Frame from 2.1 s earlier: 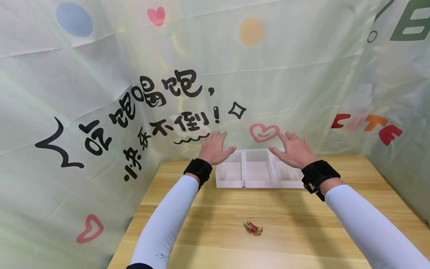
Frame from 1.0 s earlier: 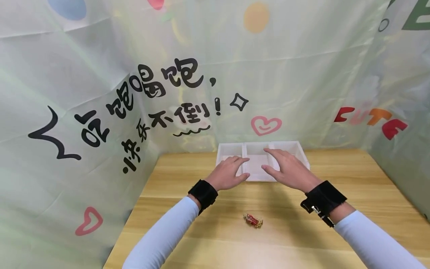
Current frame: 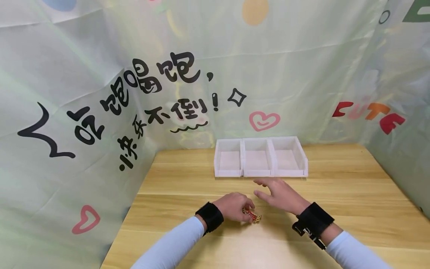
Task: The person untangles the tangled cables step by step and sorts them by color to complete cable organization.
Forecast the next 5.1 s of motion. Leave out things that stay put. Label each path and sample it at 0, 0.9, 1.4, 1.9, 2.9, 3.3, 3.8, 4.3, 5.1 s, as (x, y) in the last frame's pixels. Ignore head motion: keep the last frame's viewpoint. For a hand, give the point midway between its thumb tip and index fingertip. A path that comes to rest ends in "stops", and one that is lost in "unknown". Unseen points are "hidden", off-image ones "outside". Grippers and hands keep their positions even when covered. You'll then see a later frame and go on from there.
tangled bundle of colored wires: (252, 215) (256, 196) (251, 187) (254, 181) (254, 184) (252, 181) (228, 176) (236, 180) (244, 185)
thin red wire: hidden hidden hidden hidden hidden (269, 183) (295, 158) (289, 155) (287, 162)
left hand: (257, 217) (259, 196) (264, 186) (263, 181) (261, 182) (261, 185) (236, 178) (241, 179) (250, 181)
right hand: (258, 188) (258, 198) (263, 188) (268, 182) (262, 188) (278, 183) (310, 164) (300, 151) (276, 176)

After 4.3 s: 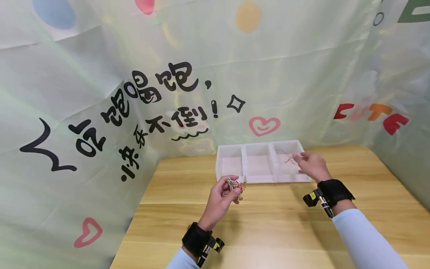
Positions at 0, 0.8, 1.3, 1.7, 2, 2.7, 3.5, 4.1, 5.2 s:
tangled bundle of colored wires: (236, 187) (244, 191) (249, 194) (248, 194) (246, 194) (244, 197) (233, 203) (225, 201) (229, 203)
thin gray wire: hidden hidden hidden hidden hidden hidden (262, 163) (232, 160) (231, 170)
left hand: (242, 185) (251, 187) (259, 193) (262, 191) (258, 195) (253, 193) (243, 201) (235, 200) (235, 194)
right hand: (301, 155) (277, 181) (260, 193) (258, 194) (269, 183) (255, 198) (277, 161) (244, 152) (235, 165)

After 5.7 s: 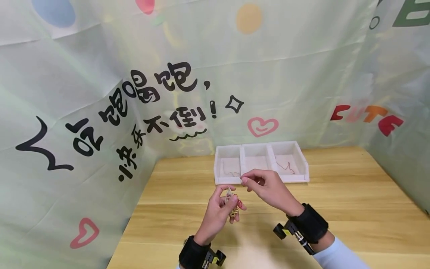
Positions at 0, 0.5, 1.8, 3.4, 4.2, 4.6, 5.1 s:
tangled bundle of colored wires: (234, 204) (238, 202) (241, 201) hidden (221, 204) (217, 204) (217, 203)
thin yellow wire: hidden hidden (252, 194) (258, 201) (287, 166) (279, 157) (258, 166)
left hand: (239, 194) (242, 188) (250, 195) unknown
right hand: (245, 182) (249, 201) (257, 190) (267, 197) (303, 165) (290, 154) (267, 158)

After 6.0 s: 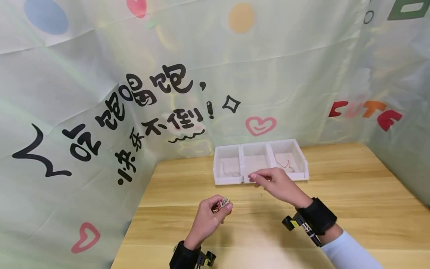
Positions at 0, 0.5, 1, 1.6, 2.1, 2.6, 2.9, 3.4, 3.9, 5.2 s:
tangled bundle of colored wires: (222, 204) (224, 202) (232, 206) (237, 206) (238, 205) (217, 202) (219, 203) (216, 204) (216, 204) (230, 193)
thin gray wire: hidden hidden (250, 202) (251, 202) (254, 189) (257, 178) (251, 171) (230, 164) stops
left hand: (235, 209) (237, 206) (241, 205) (246, 205) (247, 206) (226, 199) (226, 199) (223, 200) (224, 199) (237, 189)
right hand: (255, 178) (255, 209) (266, 200) (255, 196) (248, 208) (274, 182) (266, 171) (243, 162) (235, 170) (243, 195)

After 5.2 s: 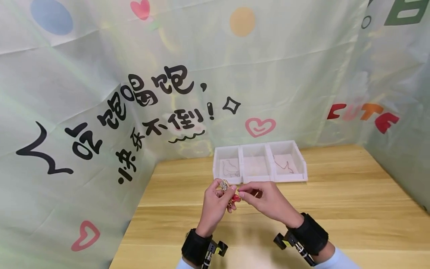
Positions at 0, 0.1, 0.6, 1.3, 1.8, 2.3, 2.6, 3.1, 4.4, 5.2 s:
thin red wire: hidden hidden hidden (252, 192) (250, 201) (258, 189) (279, 171) (284, 159) (282, 163) (282, 166)
right hand: (242, 194) (242, 197) (247, 198) (265, 182) (247, 203) (266, 191) (285, 175) (292, 158) (289, 155) (272, 168)

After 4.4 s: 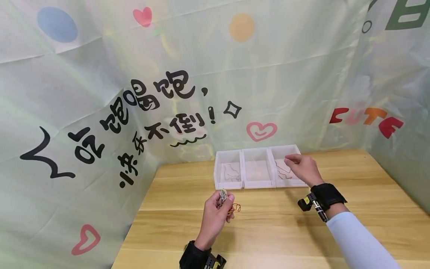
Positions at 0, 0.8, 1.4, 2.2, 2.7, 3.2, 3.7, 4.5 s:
tangled bundle of colored wires: (227, 202) (231, 204) (236, 204) (241, 203) (244, 206) (236, 206) (227, 211) (221, 209)
thin pale wire: hidden hidden hidden hidden hidden (252, 197) (273, 170) (241, 168)
left hand: (236, 198) (238, 196) (245, 197) (252, 199) (253, 204) (248, 207) (237, 211) (231, 211)
right hand: (290, 159) (273, 172) (253, 190) (252, 193) (254, 187) (263, 198) (289, 172) (252, 165)

